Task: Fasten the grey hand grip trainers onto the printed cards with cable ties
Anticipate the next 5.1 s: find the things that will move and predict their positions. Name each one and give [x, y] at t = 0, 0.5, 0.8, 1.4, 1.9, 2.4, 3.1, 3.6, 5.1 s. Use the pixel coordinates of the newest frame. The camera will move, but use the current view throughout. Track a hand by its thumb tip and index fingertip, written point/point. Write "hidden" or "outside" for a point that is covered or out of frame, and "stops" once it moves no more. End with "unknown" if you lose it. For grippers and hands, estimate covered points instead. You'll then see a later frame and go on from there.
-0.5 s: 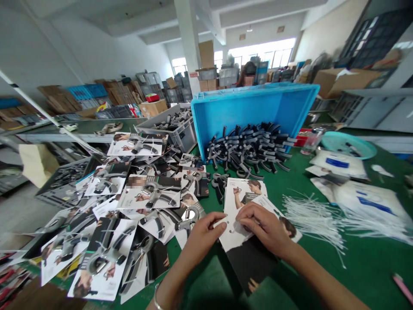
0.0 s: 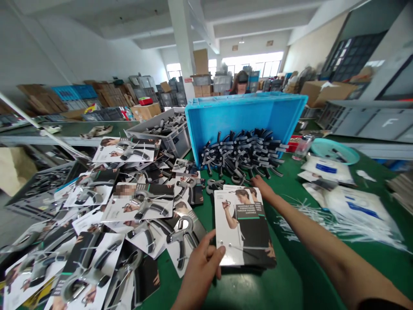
grey hand grip trainer: hidden [266, 191] [306, 196] [254, 234] [245, 219] [244, 222] stops
white cable tie: [240, 245] [249, 244] [249, 244] [249, 244] [249, 244] hidden hidden hidden hidden
left hand: [225, 243]/[221, 232] [210, 247]/[208, 235] [202, 236]/[203, 227] [232, 232]/[234, 214] [230, 211]/[233, 207] [239, 205]/[243, 201] [239, 211]/[243, 208] [241, 213]/[246, 211] [241, 215]/[247, 213]
right hand: [249, 183]/[250, 179] [267, 192]/[269, 190] [311, 200]/[312, 204] [262, 268]/[256, 267] [268, 230]/[264, 231] [250, 228]/[247, 226] [242, 214]/[244, 220] [241, 222]/[245, 229] [241, 223]/[245, 229]

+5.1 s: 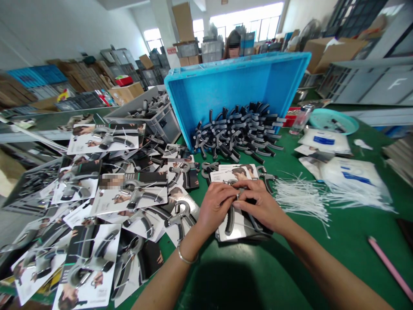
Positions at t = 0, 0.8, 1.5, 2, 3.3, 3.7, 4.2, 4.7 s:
printed backing card: [241, 206] [241, 206] [241, 206] [235, 204] [230, 209] [232, 208] [231, 207] [233, 201]
grey hand grip trainer: [239, 204] [239, 205] [238, 206] [231, 200] [222, 209] [227, 207] [227, 206] [226, 199]
white cable tie: hidden hidden hidden hidden [215, 226] [223, 226] [220, 224] [215, 209]
left hand: [235, 196]/[241, 193] [235, 198]/[241, 195] [232, 194]/[232, 198] [243, 220]/[243, 224] [210, 225]/[212, 227] [218, 224]/[220, 221] [213, 223]/[213, 218] [211, 210]/[210, 204]
right hand: [236, 203]/[239, 208] [236, 200]/[240, 205] [238, 198]/[234, 190] [233, 199]/[232, 197] [225, 220]/[224, 218] [230, 225]/[233, 229] [229, 223]/[231, 229] [225, 211]/[228, 216]

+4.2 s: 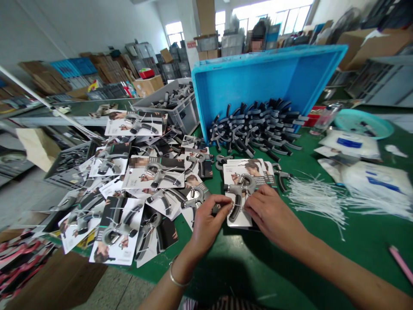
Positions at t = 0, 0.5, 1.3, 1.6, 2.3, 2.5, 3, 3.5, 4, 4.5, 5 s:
printed backing card: [248, 195] [250, 189] [250, 187] [250, 187] [250, 186] [251, 185] [252, 185] [253, 186] [248, 186] [143, 117] [149, 120]
grey hand grip trainer: [244, 192] [243, 187] [241, 184] [241, 184] [242, 182] [243, 181] [245, 180] [246, 182] [245, 179] [138, 111] [156, 119]
white cable tie: [237, 206] [234, 193] [236, 193] [235, 194] [235, 195] [234, 193] [233, 194] [234, 198] [227, 191] hidden hidden
left hand: [231, 205]/[230, 202] [229, 194]/[227, 189] [230, 194]/[230, 190] [229, 194]/[228, 190] [231, 195]/[234, 191] [231, 193]/[234, 191] [230, 193]/[229, 188] [231, 200]/[228, 193] [221, 196]/[222, 189] [139, 114]/[128, 111] [238, 197]/[234, 187]
right hand: [246, 207]/[246, 213] [242, 197]/[244, 202] [243, 195]/[240, 198] [244, 196]/[243, 199] [241, 197]/[240, 199] [240, 196]/[240, 198] [234, 195]/[236, 195] [238, 197]/[238, 199] [279, 199]/[274, 200] [314, 219]/[310, 220] [310, 197]/[308, 199]

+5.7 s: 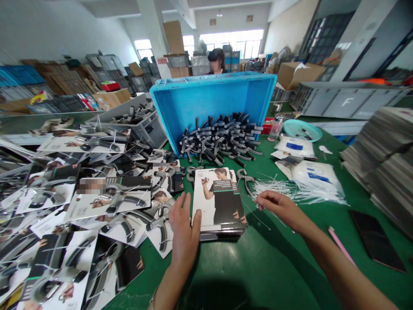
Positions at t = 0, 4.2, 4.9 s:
printed backing card: [217, 198] [194, 198] [193, 197]
right hand: [257, 200]/[257, 205] [195, 193]/[187, 194] [192, 194]/[191, 196]

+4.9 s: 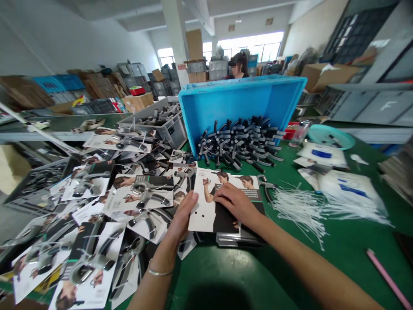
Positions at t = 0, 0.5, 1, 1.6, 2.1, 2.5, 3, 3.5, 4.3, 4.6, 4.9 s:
printed backing card: [216, 201] [224, 207] [228, 200] [226, 199] [226, 199] [226, 199] [228, 193] [224, 191] [219, 217] stops
white cable tie: hidden hidden [293, 202] [226, 230] [232, 219] [250, 217] [264, 180] [239, 176] [214, 195] stops
left hand: [201, 193]/[206, 190] [218, 204]/[217, 195] [207, 210]/[205, 202] [226, 231]/[229, 234] [219, 231]/[222, 232] [205, 212]/[196, 204] [208, 190]/[206, 195] [208, 198]/[209, 200] [209, 204]/[207, 198] [208, 216]/[207, 214] [207, 224]/[211, 217]
right hand: [217, 198]/[216, 200] [291, 216]/[292, 217] [295, 200]/[292, 203] [231, 234]/[236, 239] [239, 218]/[233, 212] [250, 209]/[243, 208] [262, 182]/[262, 184] [235, 177]/[236, 177] [213, 195]/[210, 197] stops

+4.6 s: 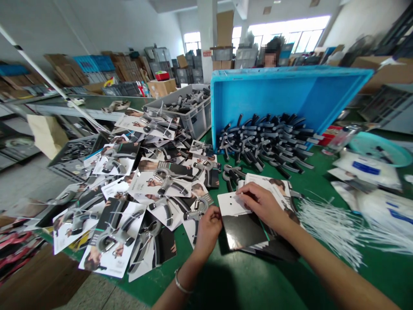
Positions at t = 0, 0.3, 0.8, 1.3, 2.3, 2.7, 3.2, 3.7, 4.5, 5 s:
printed backing card: [241, 221] [241, 223] [242, 223] [242, 222] [268, 210] [277, 221] stops
grey hand grip trainer: [294, 195] [294, 195] [294, 195] [294, 195] [293, 191] [329, 174] [278, 216] [279, 222] stops
white cable tie: [240, 195] [237, 195] [235, 197] [230, 198] [267, 223] [275, 236] [275, 236] hidden hidden hidden
left hand: [228, 217]/[227, 214] [228, 225]/[232, 218] [226, 218]/[230, 210] [231, 210]/[227, 201] [250, 227]/[241, 210] [235, 205]/[231, 194] [262, 212]/[264, 206] [275, 205]/[279, 205] [272, 209]/[278, 206] [272, 209]/[279, 206]
right hand: [241, 195]/[237, 195] [239, 194]/[236, 196] [237, 193]/[235, 195] [237, 197]/[230, 200] [282, 199]/[277, 193] [337, 175]/[340, 170] [294, 221]/[294, 218] [280, 218]/[277, 219] [279, 209]/[278, 213] [282, 220]/[281, 225]

